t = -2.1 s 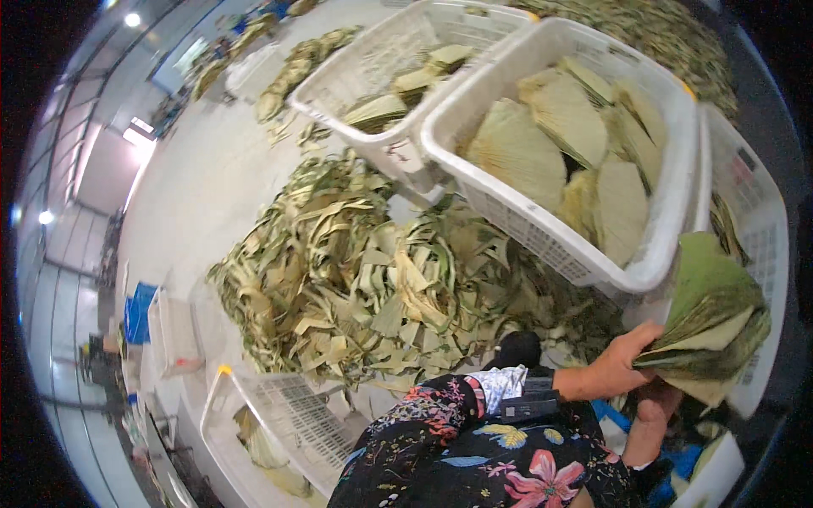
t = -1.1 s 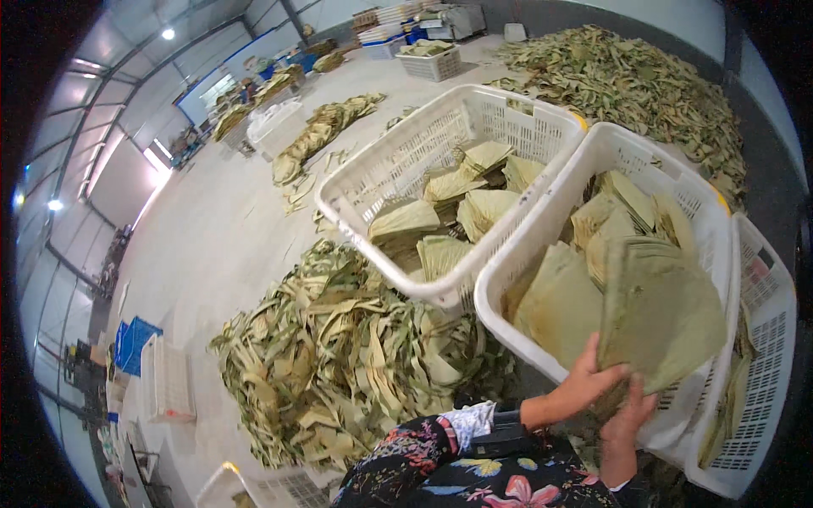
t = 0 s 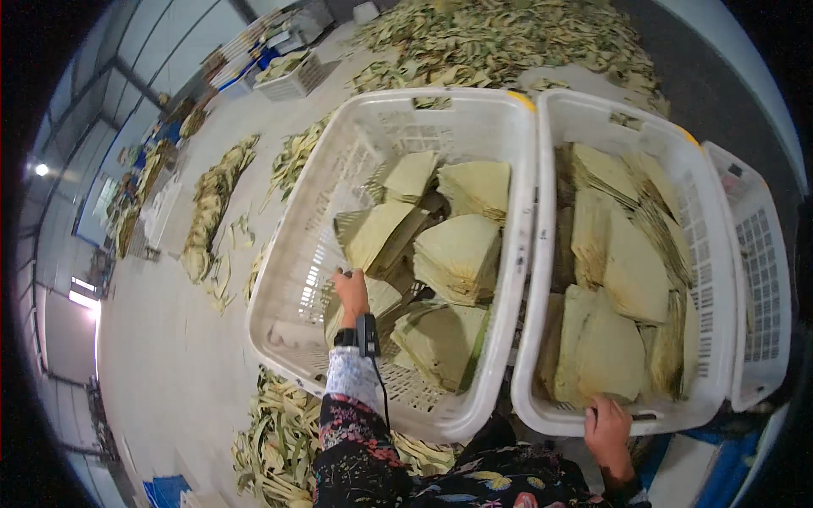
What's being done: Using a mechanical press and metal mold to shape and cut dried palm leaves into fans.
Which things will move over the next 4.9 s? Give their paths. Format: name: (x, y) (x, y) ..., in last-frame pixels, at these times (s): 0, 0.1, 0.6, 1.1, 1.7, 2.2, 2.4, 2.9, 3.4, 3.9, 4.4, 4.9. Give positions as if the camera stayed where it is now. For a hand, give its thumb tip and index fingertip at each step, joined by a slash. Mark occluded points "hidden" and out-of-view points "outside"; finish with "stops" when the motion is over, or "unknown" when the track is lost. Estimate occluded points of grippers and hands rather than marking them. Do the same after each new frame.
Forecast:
left hand: (363, 266)/(345, 263) (397, 261)/(382, 249) (644, 485)/(656, 471) outside outside outside outside outside outside outside unknown
right hand: (590, 414)/(597, 400) (589, 414)/(595, 399) outside outside outside outside outside outside outside outside unknown

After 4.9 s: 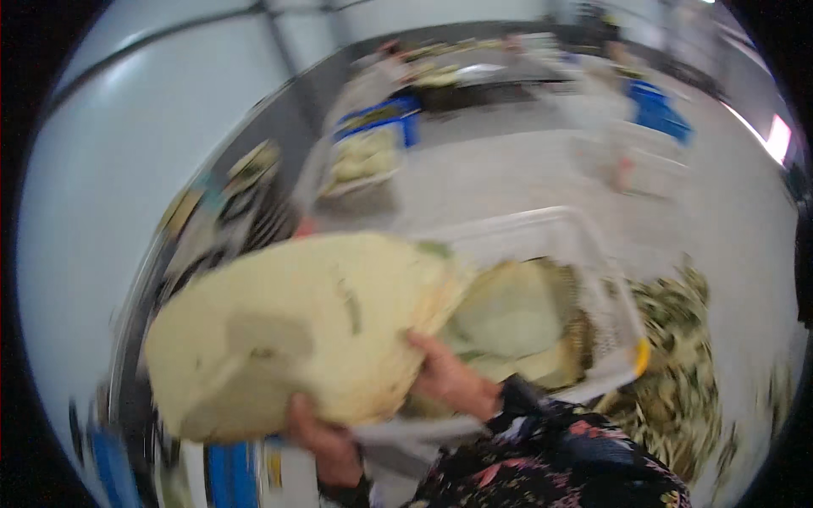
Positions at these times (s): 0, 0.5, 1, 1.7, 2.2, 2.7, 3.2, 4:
stack of large dried leaves: (302, 330) (270, 501) (179, 480) (163, 477) (184, 506) outside outside outside
black fan-shaped metal cutting mold: (160, 443) (160, 443) (160, 443) (160, 443) (160, 443) (159, 435) (159, 405) outside
left hand: (303, 399)/(291, 375) outside outside outside outside outside outside outside
right hand: (405, 331)/(384, 323) (308, 481)/(305, 463) (211, 467)/(205, 447) (187, 474)/(185, 463) (199, 506)/(202, 503) (175, 430)/(164, 424) (152, 403)/(149, 397) (179, 493)/(176, 490)

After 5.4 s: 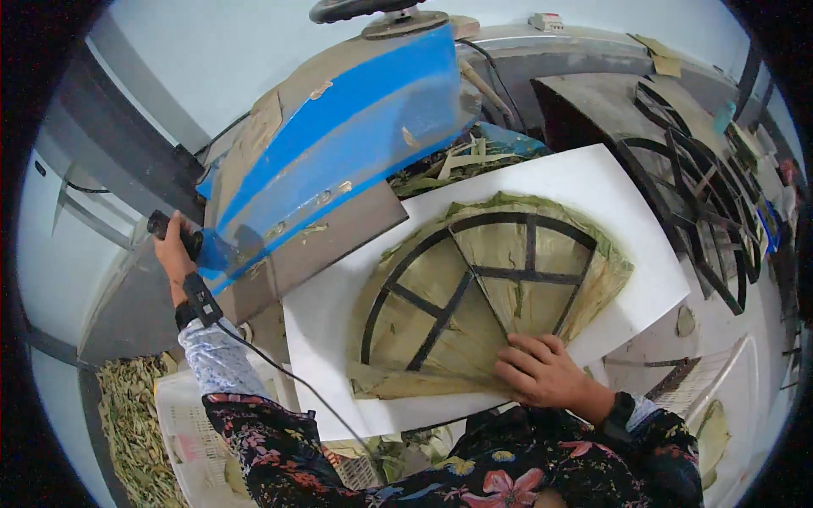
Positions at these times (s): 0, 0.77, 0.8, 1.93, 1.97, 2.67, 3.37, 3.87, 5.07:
black fan-shaped metal cutting mold: (476, 290) (553, 253) stops
blue press swing arm with handwheel: (328, 152) (370, 215) (370, 213) (497, 239) (502, 237) (405, 208) (335, 182) stops
leaf edge trimmings: hidden hidden hidden hidden hidden hidden (579, 284) (513, 315) (447, 227)
left hand: (175, 210)/(176, 218) (130, 338)/(131, 313) (132, 323)/(140, 299) (283, 387)/(263, 348) (286, 389)/(265, 350) (170, 342)/(168, 325) (544, 377)/(544, 326) (471, 438)/(460, 406) (392, 305)/(387, 300)
right hand: (516, 388)/(501, 366) (437, 467)/(418, 398) (429, 473)/(409, 392) (629, 305)/(614, 324) (628, 305)/(613, 324) (522, 437)/(508, 347) (594, 251)/(593, 248) (573, 298)/(547, 263) (563, 219)/(561, 211)

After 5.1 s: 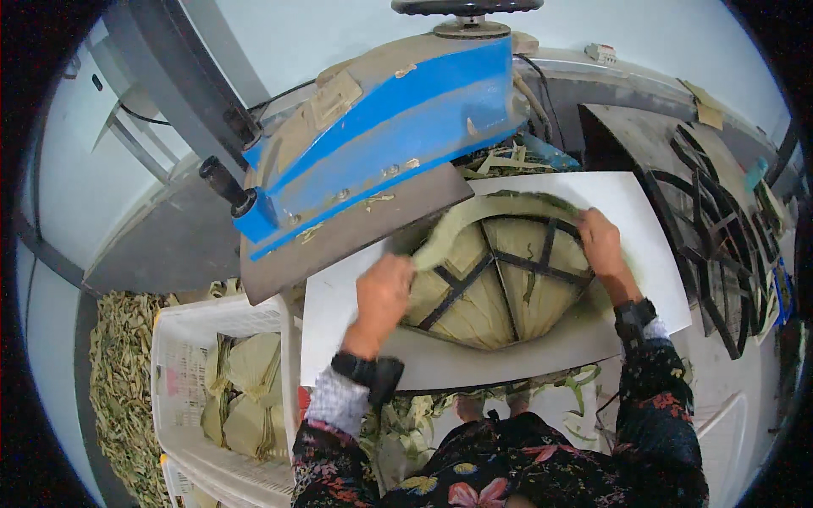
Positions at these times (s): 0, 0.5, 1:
black fan-shaped metal cutting mold: (495, 273) (500, 295) (511, 304)
left hand: (409, 272)/(406, 266) (397, 457)/(392, 449) (454, 305)/(452, 270)
right hand: (577, 227)/(577, 221) (503, 285)/(500, 246) (502, 266)/(495, 243)

